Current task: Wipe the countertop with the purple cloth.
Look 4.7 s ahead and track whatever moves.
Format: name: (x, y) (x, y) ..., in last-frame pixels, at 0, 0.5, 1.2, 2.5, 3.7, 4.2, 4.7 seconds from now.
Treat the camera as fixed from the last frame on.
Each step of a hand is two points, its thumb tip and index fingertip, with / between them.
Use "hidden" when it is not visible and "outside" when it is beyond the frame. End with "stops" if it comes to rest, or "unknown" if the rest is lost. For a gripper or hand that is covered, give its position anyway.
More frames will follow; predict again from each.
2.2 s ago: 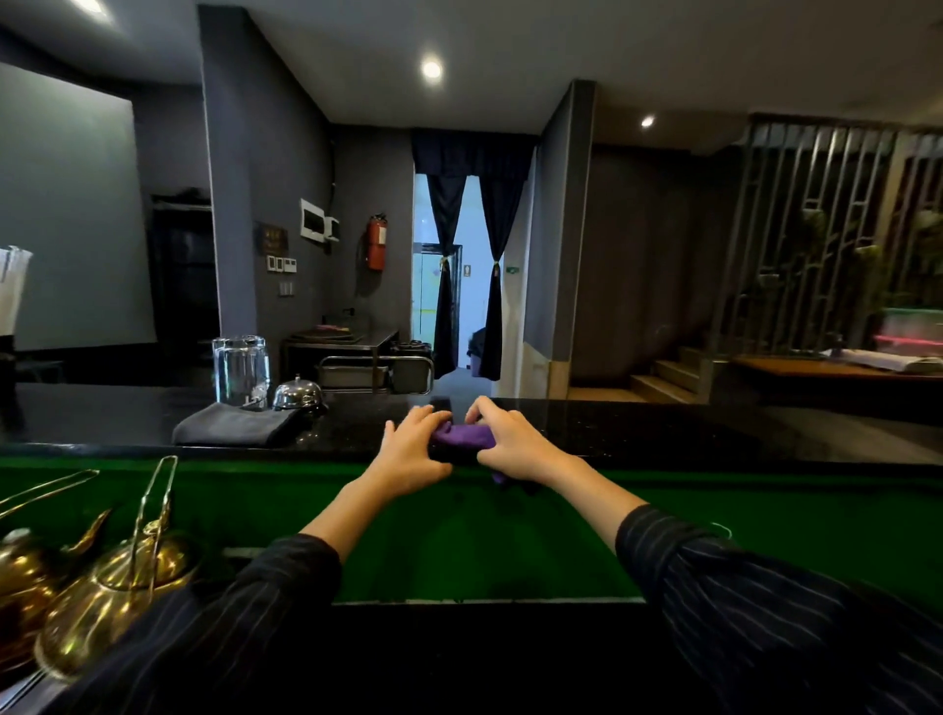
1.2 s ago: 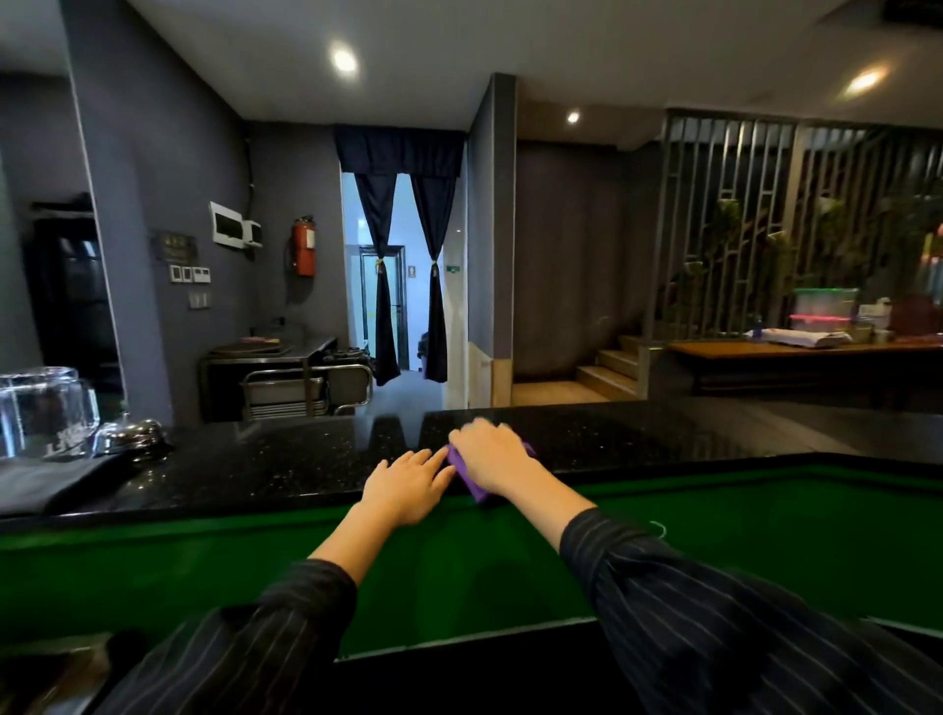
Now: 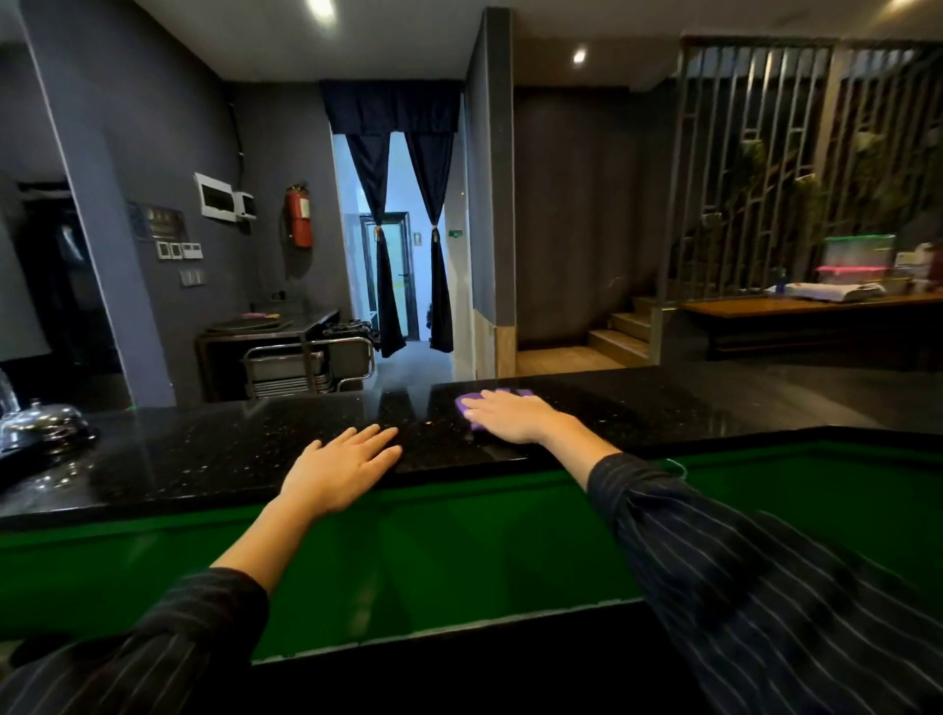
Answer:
purple cloth: (494, 404) (503, 415) (502, 386) (433, 427) (180, 434) (125, 505) outside
left hand: (392, 451)/(397, 423) (429, 434)/(399, 439) (421, 431)/(396, 425) (245, 473)/(258, 455) (82, 512)/(50, 449) outside outside
right hand: (477, 410)/(466, 401) (466, 427)/(464, 419) (446, 393)/(471, 386) (368, 430)/(403, 421) (110, 454)/(142, 434) (87, 536)/(56, 484) outside

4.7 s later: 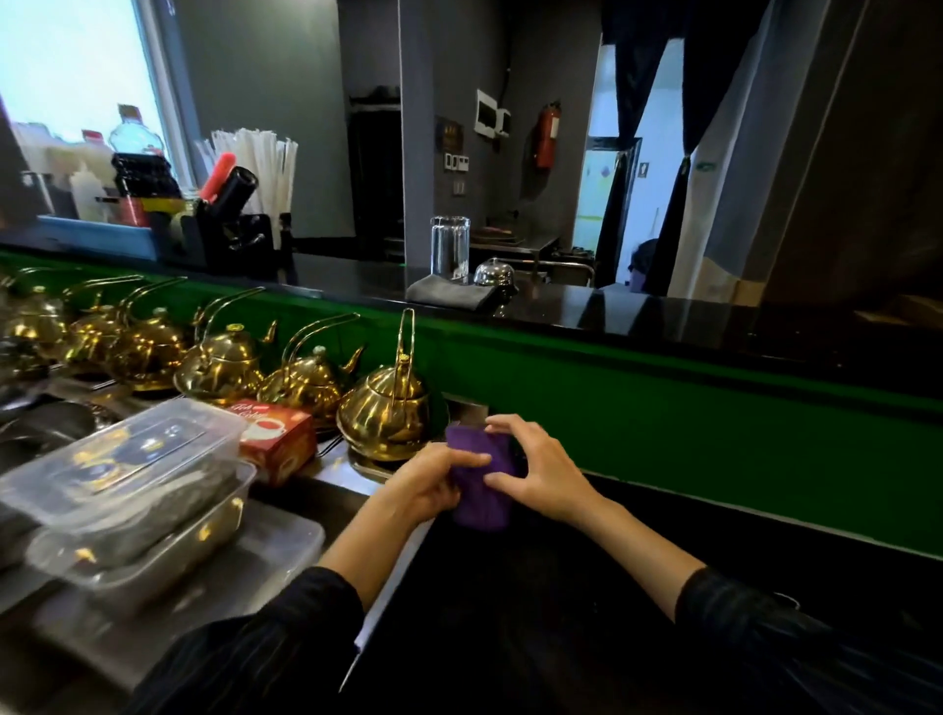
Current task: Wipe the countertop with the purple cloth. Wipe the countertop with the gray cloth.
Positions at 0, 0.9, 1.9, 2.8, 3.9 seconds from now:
purple cloth: (479, 476) (418, 515) (416, 495) hidden hidden
gray cloth: (449, 293) (449, 293) (484, 296) outside outside
left hand: (489, 465)/(492, 453) (413, 486)/(411, 471) (455, 304)/(468, 288) outside outside/(929, 341)
right hand: (483, 481)/(483, 423) (439, 483)/(434, 474) (505, 306)/(502, 296) outside outside

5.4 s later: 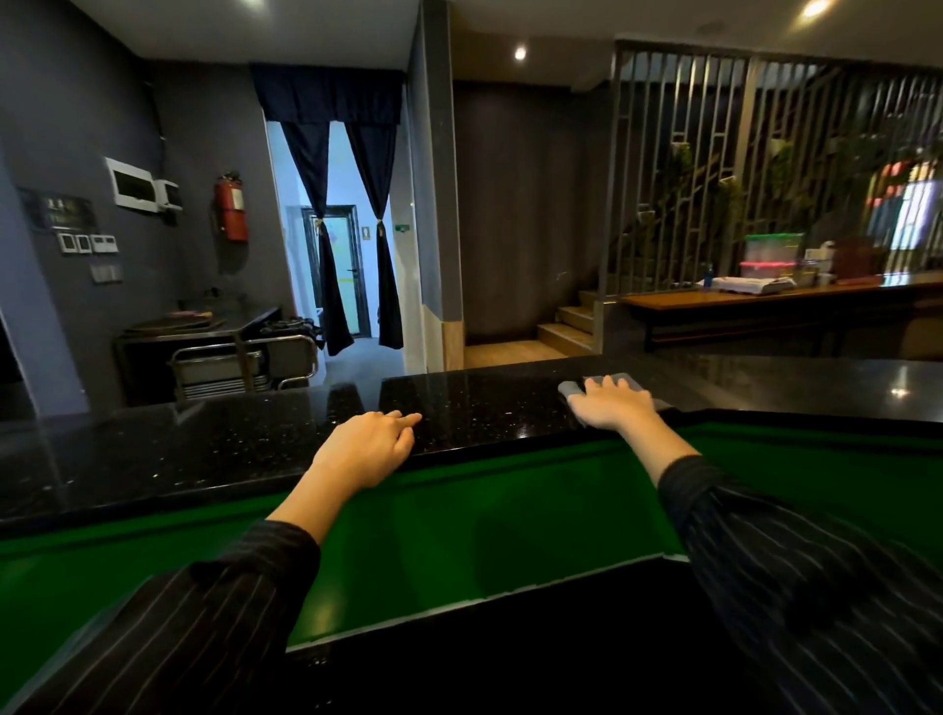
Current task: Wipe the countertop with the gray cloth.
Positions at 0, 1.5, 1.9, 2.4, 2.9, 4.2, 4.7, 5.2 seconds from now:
gray cloth: (607, 394) (495, 377) (489, 404) (281, 440) (434, 408) (182, 420) (329, 399) (361, 416)
left hand: (408, 425)/(419, 409) (403, 426)/(417, 412) (324, 457)/(327, 416) (219, 482)/(228, 447) (114, 507)/(157, 440) (126, 507)/(161, 445) (134, 509)/(165, 447) (29, 522)/(18, 459)
right hand: (574, 391)/(593, 378) (462, 379)/(479, 367) (474, 415)/(478, 391) (234, 465)/(253, 439) (397, 424)/(421, 397) (153, 431)/(173, 411) (286, 402)/(323, 386) (335, 407)/(363, 398)

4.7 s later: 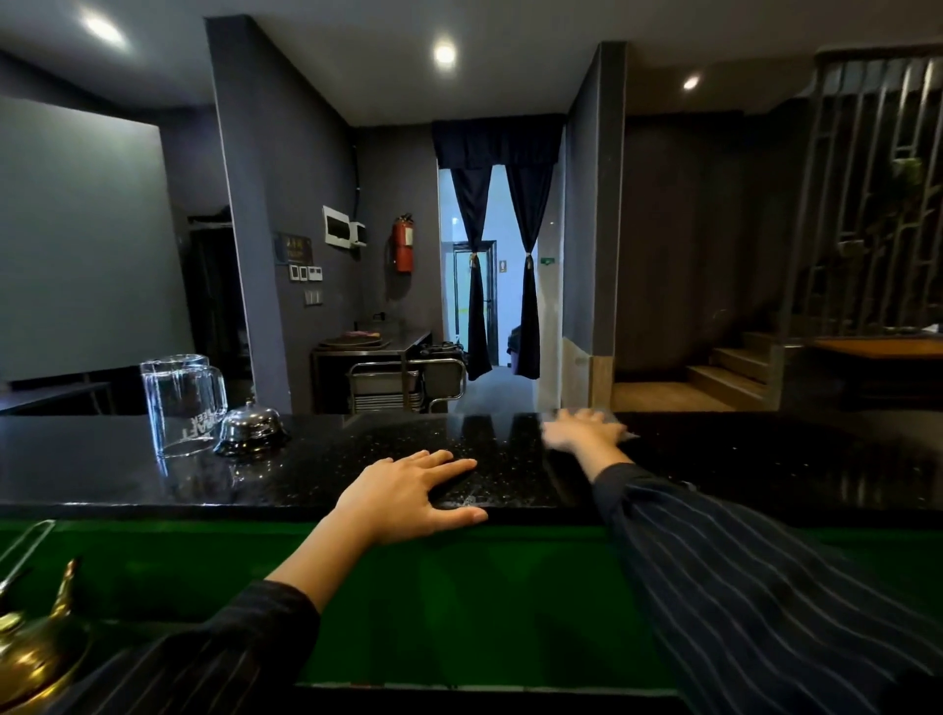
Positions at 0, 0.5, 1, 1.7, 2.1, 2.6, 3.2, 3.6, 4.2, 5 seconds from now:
gray cloth: (585, 427) (639, 451) (452, 453) (449, 430) (345, 472) (308, 475) (339, 496) (456, 461) (337, 450) (303, 473)
left hand: (482, 516)/(479, 457) (407, 512)/(371, 451) (381, 509)/(358, 471) (292, 558)/(307, 466) (261, 573)/(289, 470) (230, 589)/(257, 476) (231, 589)/(259, 482) (282, 517)/(270, 471) (374, 459)/(346, 441) (343, 473)/(339, 453)
right hand: (548, 426)/(573, 413) (622, 438)/(630, 431) (410, 467)/(426, 444) (415, 435)/(431, 413) (322, 477)/(307, 465) (274, 484)/(268, 465) (310, 491)/(297, 477) (407, 466)/(452, 451) (490, 472)/(491, 456) (487, 471)/(493, 458)

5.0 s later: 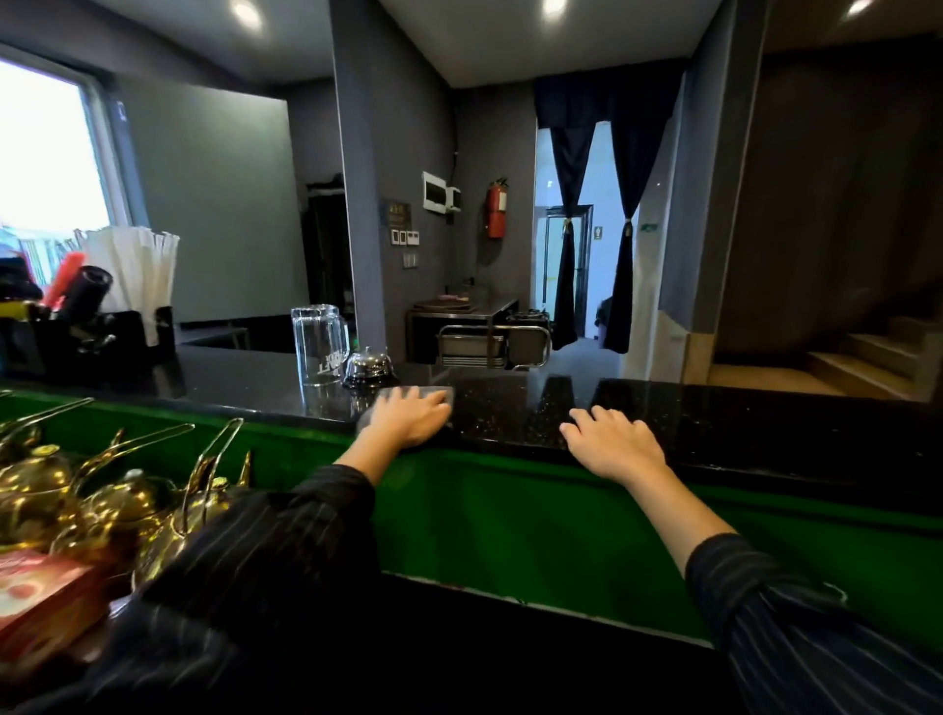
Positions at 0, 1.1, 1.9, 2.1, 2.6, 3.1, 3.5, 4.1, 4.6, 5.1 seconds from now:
gray cloth: (411, 407) (665, 438) (824, 437) (665, 404) (796, 401) (757, 416) (907, 444) outside (671, 455) (363, 444)
left hand: (444, 410)/(440, 395) (713, 443)/(695, 418) (886, 448)/(837, 427) (727, 410)/(675, 394) (868, 412)/(827, 390) (806, 426)/(773, 403) outside/(937, 424) outside (653, 437)/(652, 425) (318, 456)/(310, 442)
right hand: (568, 421)/(574, 412) (768, 445)/(756, 432) (903, 438)/(869, 415) (929, 444)/(915, 431) outside/(931, 408) outside outside outside (721, 477)/(725, 465) (404, 435)/(418, 433)

